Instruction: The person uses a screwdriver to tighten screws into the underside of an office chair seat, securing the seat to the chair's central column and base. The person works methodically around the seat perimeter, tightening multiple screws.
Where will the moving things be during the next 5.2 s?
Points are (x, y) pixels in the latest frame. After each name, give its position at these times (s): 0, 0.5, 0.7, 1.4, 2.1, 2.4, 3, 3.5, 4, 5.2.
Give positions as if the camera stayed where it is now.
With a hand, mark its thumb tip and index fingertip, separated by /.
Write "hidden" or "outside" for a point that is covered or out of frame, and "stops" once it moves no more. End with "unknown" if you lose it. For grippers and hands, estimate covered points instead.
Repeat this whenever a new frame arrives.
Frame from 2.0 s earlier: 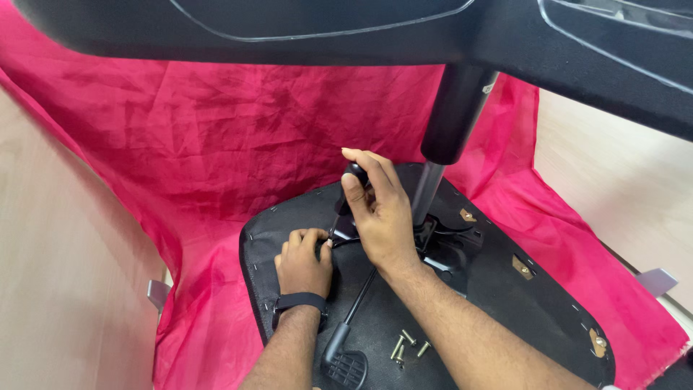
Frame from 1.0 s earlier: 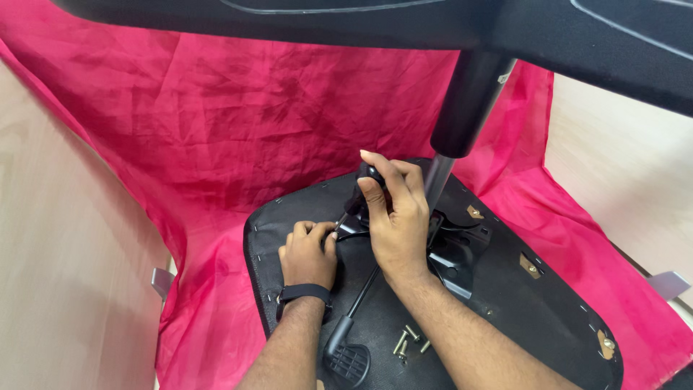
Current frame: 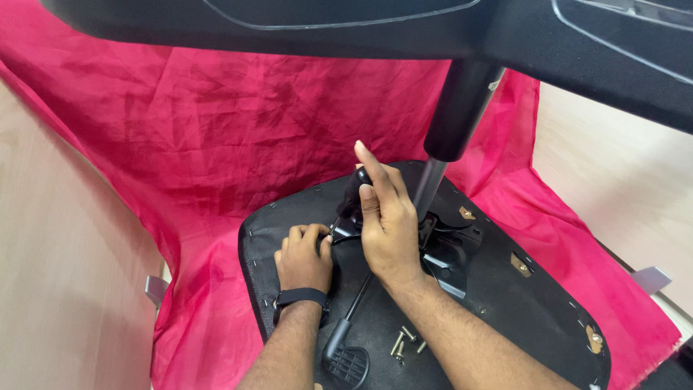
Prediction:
left hand: (328, 238)/(326, 232) (329, 238)/(327, 229) (329, 238)/(328, 228) (328, 240)/(327, 228) (326, 241)/(328, 228) (327, 240)/(325, 229) (327, 240)/(327, 228) (326, 239)/(325, 229) (325, 240)/(327, 227) (326, 238)/(315, 215)
right hand: (360, 184)/(359, 149) (364, 175)/(362, 146) (341, 186)/(351, 156) (357, 179)/(357, 152) (349, 176)/(355, 147) (369, 185)/(358, 156) (368, 177)/(363, 151) (363, 174)/(356, 151) (364, 177)/(362, 151) (366, 187)/(373, 150)

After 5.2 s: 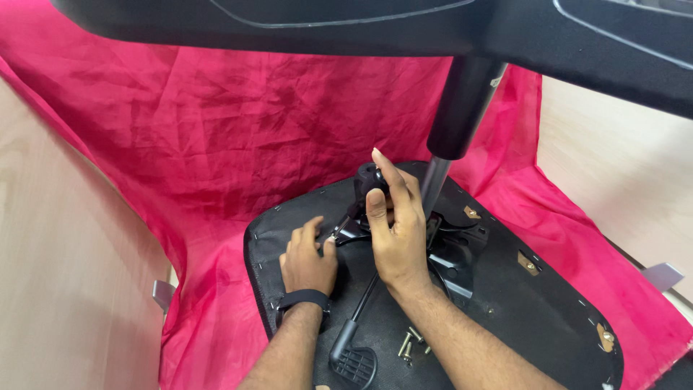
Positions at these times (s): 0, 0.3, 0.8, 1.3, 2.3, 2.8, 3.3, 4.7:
left hand: (331, 242)/(320, 219) (328, 239)/(323, 218) (334, 240)/(332, 234) (335, 241)/(335, 234) (334, 240)/(333, 234) (334, 241)/(333, 229) (333, 241)/(328, 235) (337, 241)/(334, 233)
right hand: (370, 191)/(377, 154) (374, 192)/(384, 154) (368, 190)/(377, 161) (362, 194)/(371, 167) (366, 193)/(366, 168) (380, 189)/(381, 158) (374, 189)/(369, 168) (360, 185)/(365, 162)

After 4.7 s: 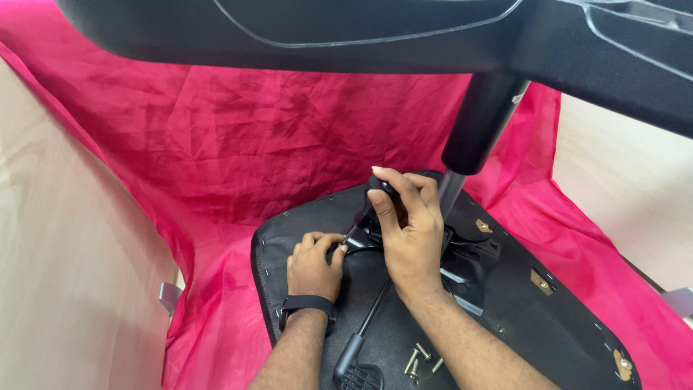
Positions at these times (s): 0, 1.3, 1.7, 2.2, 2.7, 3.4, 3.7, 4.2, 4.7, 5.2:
right hand: (372, 193)/(376, 170) (365, 195)/(373, 173) (374, 194)/(380, 174) (377, 188)/(381, 165) (385, 189)/(380, 162) (378, 202)/(387, 171) (394, 201)/(391, 170) (382, 199)/(380, 171) (373, 198)/(384, 168) (370, 194)/(388, 163)

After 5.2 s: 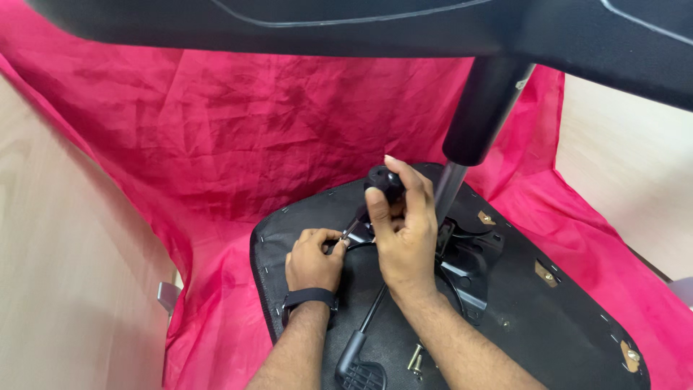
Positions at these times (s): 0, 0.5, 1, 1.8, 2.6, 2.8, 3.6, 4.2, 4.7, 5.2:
black-handled screwdriver: (368, 208) (362, 205) (363, 207) (359, 209) (356, 209) (359, 206) (441, 253) (426, 249) stops
left hand: (345, 242)/(340, 239) (342, 246)/(341, 232) (351, 239)/(337, 240) (346, 243)/(337, 238) (342, 244)/(340, 235) (346, 244)/(337, 240) (351, 235)/(331, 241) (351, 240)/(336, 241) (341, 244)/(349, 234) (343, 237)/(329, 248)
right hand: (370, 193)/(388, 160) (365, 185)/(378, 157) (368, 188)/(377, 157) (364, 188)/(367, 166) (358, 197)/(364, 163) (368, 193)/(369, 158) (446, 260)/(463, 237) (430, 265)/(445, 245) stops

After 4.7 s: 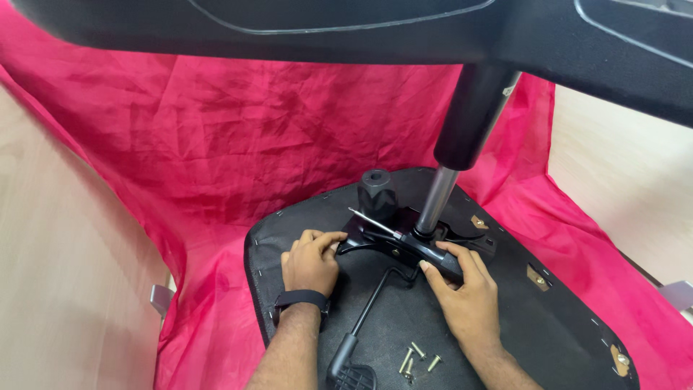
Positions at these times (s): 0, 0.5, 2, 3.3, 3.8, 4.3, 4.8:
black-handled screwdriver: (418, 248) (418, 249) (450, 279) (536, 305) (510, 351) (472, 388) (472, 388)
chair base with column and mounting plate: (470, 122) (470, 122) (470, 122) (470, 122) (470, 122) (468, 109) (468, 104)
left hand: (336, 243)/(344, 234) (338, 236)/(324, 248) (322, 290)/(315, 312) (453, 343)/(415, 310) (407, 350)/(410, 333) (426, 352)/(396, 310) (413, 359)/(392, 324)
right hand: (424, 264)/(438, 243) (424, 265)/(438, 245) (448, 272)/(458, 258) (476, 281)/(483, 274) (475, 338)/(485, 315) (406, 304)/(437, 221) (410, 260)/(431, 200)

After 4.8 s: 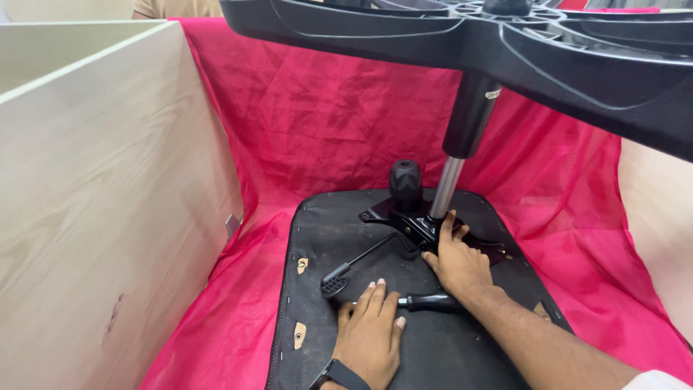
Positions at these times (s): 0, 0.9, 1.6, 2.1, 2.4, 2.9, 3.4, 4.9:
black-handled screwdriver: (422, 302) (422, 302) (449, 292) (383, 199) (393, 170) (360, 188) (328, 212) (289, 218)
chair base with column and mounting plate: (470, 119) (457, 114) stops
left hand: (400, 321)/(392, 292) (378, 322)/(395, 309) (398, 332)/(407, 331) (430, 314)/(399, 264) (388, 235)/(375, 218) (353, 255)/(323, 235) (298, 274)/(289, 267) (299, 269)/(291, 267)
right hand: (425, 255)/(455, 210) (429, 289)/(443, 269) (458, 315)/(483, 297) (373, 184)/(399, 154) (399, 156)/(429, 134) (369, 180)/(384, 170) (339, 196)/(350, 182) (280, 207)/(293, 176)

